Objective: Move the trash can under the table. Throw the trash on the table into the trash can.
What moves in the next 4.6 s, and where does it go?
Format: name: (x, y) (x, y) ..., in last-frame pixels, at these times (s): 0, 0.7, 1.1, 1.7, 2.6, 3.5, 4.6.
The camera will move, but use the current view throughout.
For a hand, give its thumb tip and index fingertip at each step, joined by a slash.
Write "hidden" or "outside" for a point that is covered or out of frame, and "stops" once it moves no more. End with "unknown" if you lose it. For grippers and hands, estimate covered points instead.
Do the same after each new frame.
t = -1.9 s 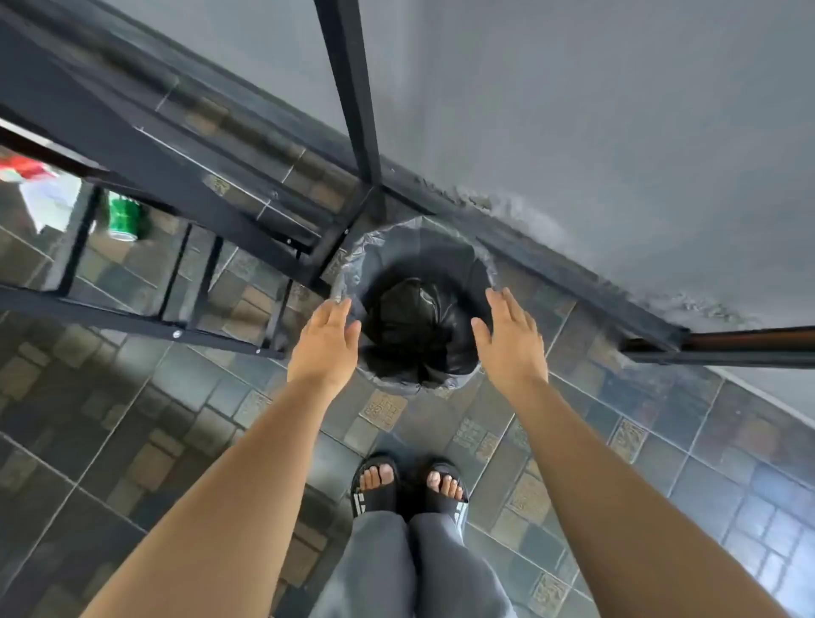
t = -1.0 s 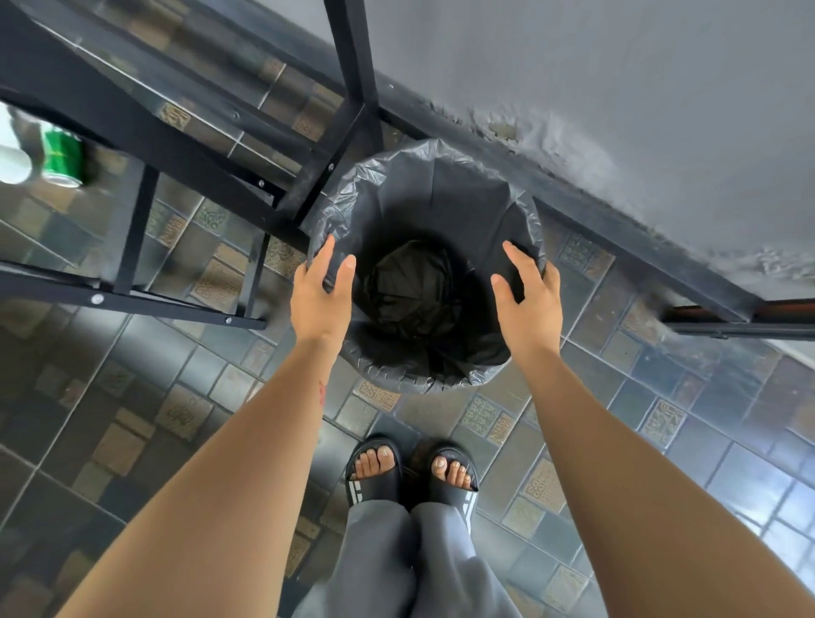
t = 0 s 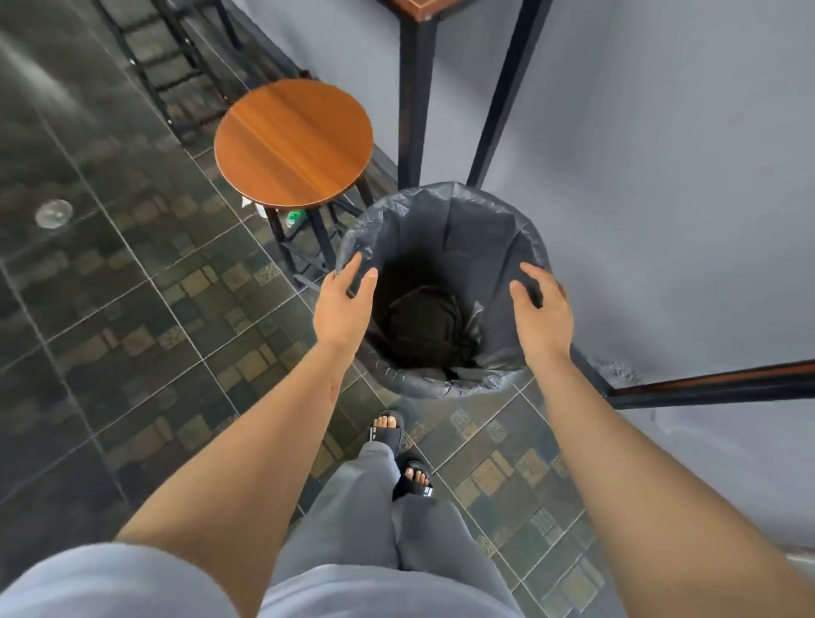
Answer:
trash can with black liner: (443, 291) (130, 239) (21, 137) outside outside outside outside
left hand: (369, 267)/(355, 251) (10, 242)/outside outside outside outside outside outside
right hand: (516, 281)/(522, 262) (194, 207)/(200, 177) (86, 98)/(102, 66) outside outside outside outside

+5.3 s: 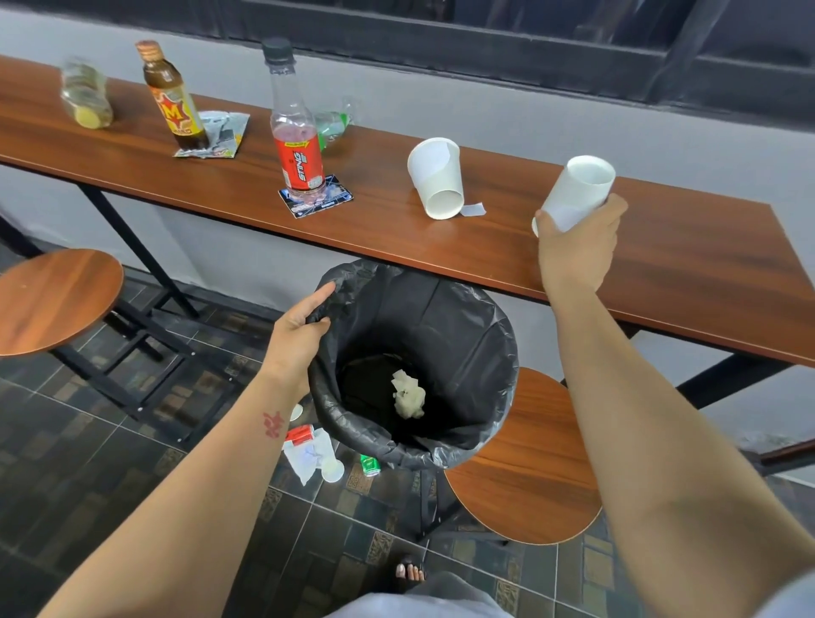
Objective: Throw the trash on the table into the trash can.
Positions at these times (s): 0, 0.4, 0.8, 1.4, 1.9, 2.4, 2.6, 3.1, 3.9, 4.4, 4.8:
trash can with black liner: (414, 363) (394, 373) (394, 377) (382, 360) (382, 344) (368, 359) (337, 377) (244, 428) (237, 347) (245, 327) (241, 324)
white paper cup: (576, 194) (438, 302) (410, 402) (371, 398) stops
white paper cup: (437, 177) (437, 177) (437, 177) (437, 177) (434, 169) (387, 209) (336, 272) (282, 422) (168, 359) stops
clear bottle with red label: (295, 134) (295, 134) (295, 134) (295, 134) (295, 134) (295, 134) (295, 134) (295, 134) (295, 134) (333, 133) (333, 156)
blue wrapper: (317, 198) (317, 198) (317, 198) (317, 198) (317, 198) (317, 198) (317, 198) (317, 198) (317, 198) (315, 202) (307, 229)
left hand: (325, 323)/(337, 284) (316, 336)/(324, 295) (297, 345)/(300, 302) (285, 335)/(290, 293) (287, 320)/(288, 280) (269, 338)/(270, 297) (241, 357)/(240, 311) (129, 408)/(129, 357) (134, 321)/(138, 279) (148, 301)/(152, 262) (151, 295)/(157, 255)
right hand: (541, 209)/(602, 197) (424, 329)/(462, 276) (415, 401)/(426, 343) (419, 227)/(445, 186) (427, 198)/(459, 159) (391, 255)/(413, 196) (348, 322)/(360, 262) (270, 437)/(280, 372) (265, 207)/(328, 171) (274, 165)/(321, 167) (240, 190)/(288, 189)

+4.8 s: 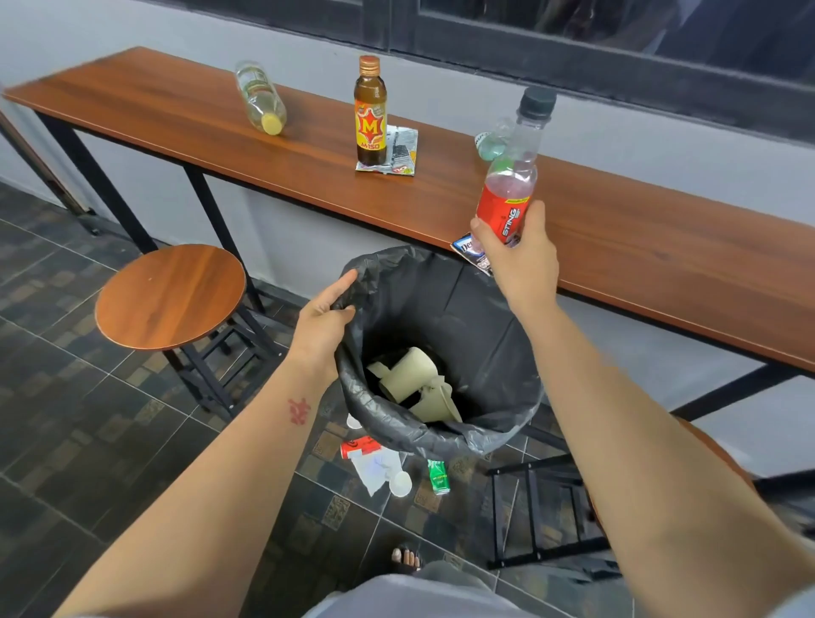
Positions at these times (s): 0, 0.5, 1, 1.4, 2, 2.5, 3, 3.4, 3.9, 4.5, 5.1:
trash can with black liner: (438, 353) (431, 365) (422, 368) (414, 367) (418, 348) (428, 326) (436, 327) (426, 336) (375, 390) (310, 396) (288, 333)
clear bottle with red label: (512, 181) (431, 280) (407, 379) (393, 388) (400, 385) stops
blue wrapper: (471, 252) (434, 346) (431, 347) (409, 341) stops
crushed bottle with green cap: (493, 144) (493, 144) (493, 144) (493, 144) (493, 144) (502, 142) (512, 146) (524, 162) (485, 236) (350, 369) (263, 317)
left hand: (351, 315)/(359, 275) (337, 325)/(344, 282) (326, 328)/(334, 282) (323, 322)/(329, 278) (332, 305)/(337, 263) (344, 289)/(348, 250) (353, 292)/(355, 253) (339, 297)/(342, 257) (279, 346)/(284, 299) (208, 352)/(211, 305) (199, 294)/(201, 253)
right hand: (474, 219)/(510, 220) (417, 320)/(449, 285) (434, 400)/(439, 353) (413, 384)/(422, 332) (478, 208)/(504, 170) (488, 175)/(492, 139) (514, 178)/(507, 162) (536, 201)/(532, 190) (519, 302)/(510, 288) (349, 385)/(339, 379) (320, 254)/(344, 219)

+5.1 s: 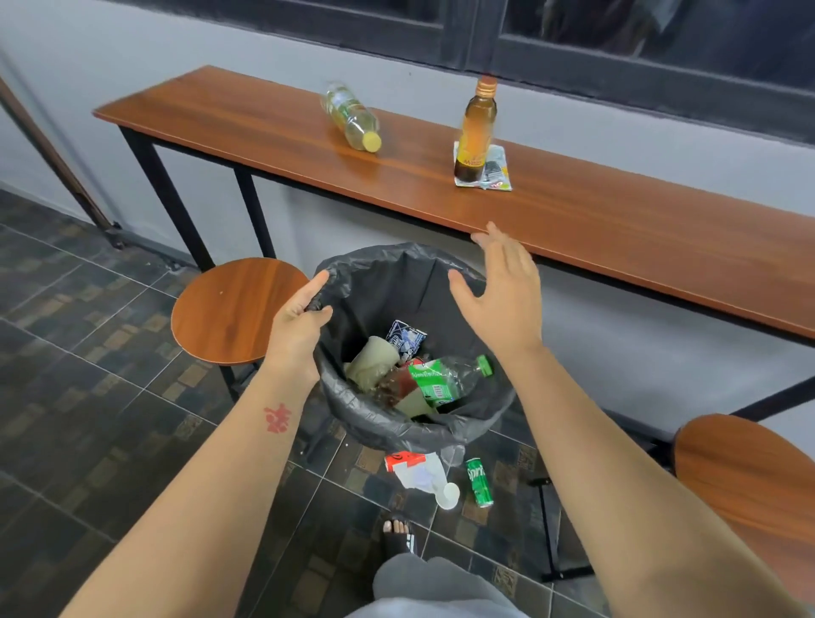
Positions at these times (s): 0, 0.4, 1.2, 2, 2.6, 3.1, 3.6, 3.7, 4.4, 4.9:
trash can with black liner: (414, 348) (410, 308) (383, 290) (333, 296) (324, 305) (320, 306) (317, 290) (316, 286) stops
brown glass bottle with yellow label: (476, 131) (476, 131) (466, 135) (351, 196) (324, 294) (303, 288) stops
silver wrapper: (490, 168) (490, 168) (447, 177) (345, 272) (308, 298) stops
clear bottle with yellow cap: (352, 117) (352, 117) (352, 117) (352, 117) (352, 117) (352, 117) (350, 119) (348, 119) (352, 128) (338, 182)
left hand: (330, 310)/(329, 270) (329, 271)/(332, 234) (303, 262)/(305, 229) (254, 272)/(250, 238) (234, 287)/(228, 251) (232, 283)/(229, 249) (227, 272)/(221, 234) stops
right hand: (457, 271)/(476, 237) (456, 178)/(508, 155) (447, 157)/(473, 157) (340, 228)/(364, 213) (343, 306)/(351, 277) (332, 223)/(338, 189) (356, 153)/(379, 126) (358, 147)/(380, 131) (338, 151)/(363, 112) (337, 205)/(348, 158)

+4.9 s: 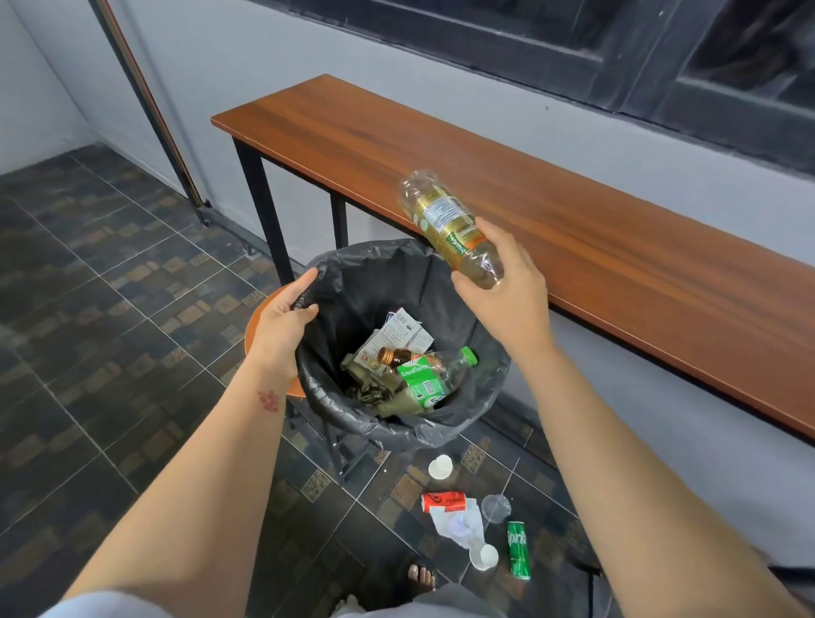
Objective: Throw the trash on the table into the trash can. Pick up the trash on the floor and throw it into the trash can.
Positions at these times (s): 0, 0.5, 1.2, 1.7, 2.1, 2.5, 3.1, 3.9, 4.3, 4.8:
trash can with black liner: (402, 344) (404, 344) (400, 344) (411, 389) (475, 479) (490, 581) (413, 573) (329, 537) (322, 541) (322, 541)
clear bottle with yellow cap: (450, 229) (405, 327) (335, 540) stops
left hand: (314, 311)/(318, 273) (316, 310)/(315, 271) (316, 307)/(315, 270) (321, 362)/(322, 320) (381, 470)/(375, 424) (408, 595)/(390, 546) (355, 590)/(340, 563) (291, 560)/(276, 547) (295, 562)/(272, 552) (392, 544)/(374, 525)
right hand: (457, 274)/(480, 219) (416, 359)/(416, 312) (450, 337)/(493, 299) (485, 374)/(516, 339) (563, 462)/(585, 415) (569, 551)/(579, 499) (456, 539)/(458, 507) (361, 511)/(359, 490) (357, 519)/(364, 485) (430, 536)/(437, 508)

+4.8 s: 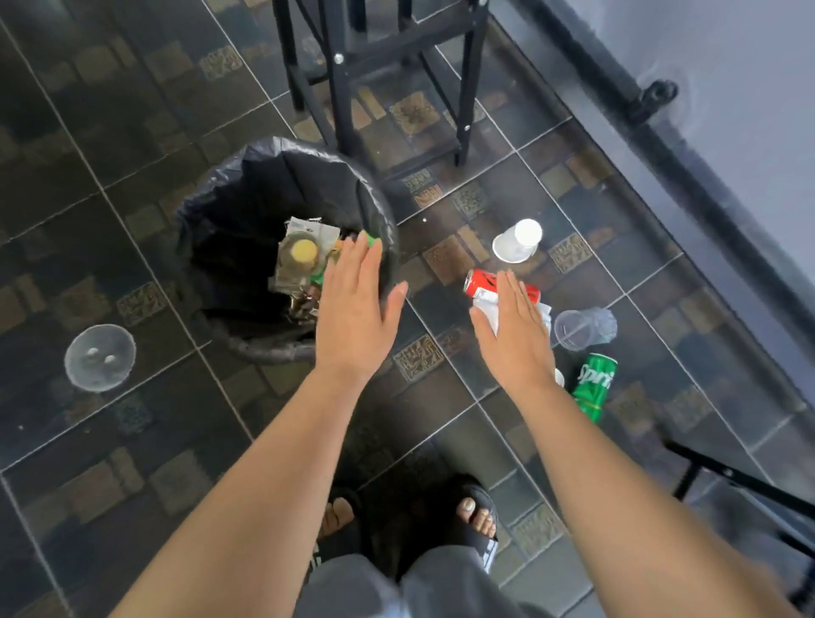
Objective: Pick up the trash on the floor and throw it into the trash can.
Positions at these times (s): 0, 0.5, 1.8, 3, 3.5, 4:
red soda can: (490, 285) (490, 285) (470, 200) (244, 249) (257, 264) (257, 264)
white paper cup: (517, 241) (517, 241) (546, 207) (343, 235) stops
crumpled white paper sheet: (489, 310) (489, 310) (489, 310) (489, 310) (489, 310) (521, 327)
left hand: (398, 284)/(373, 243) (488, 302)/(484, 260) (482, 256)/(444, 235) (313, 275)/(281, 249) (501, 321)/(491, 287) (525, 346)/(519, 301)
right hand: (475, 305)/(504, 268) (521, 276)/(550, 244) (550, 217)/(592, 185) (375, 250)/(379, 209) (559, 305)/(576, 276) (583, 330)/(601, 301)

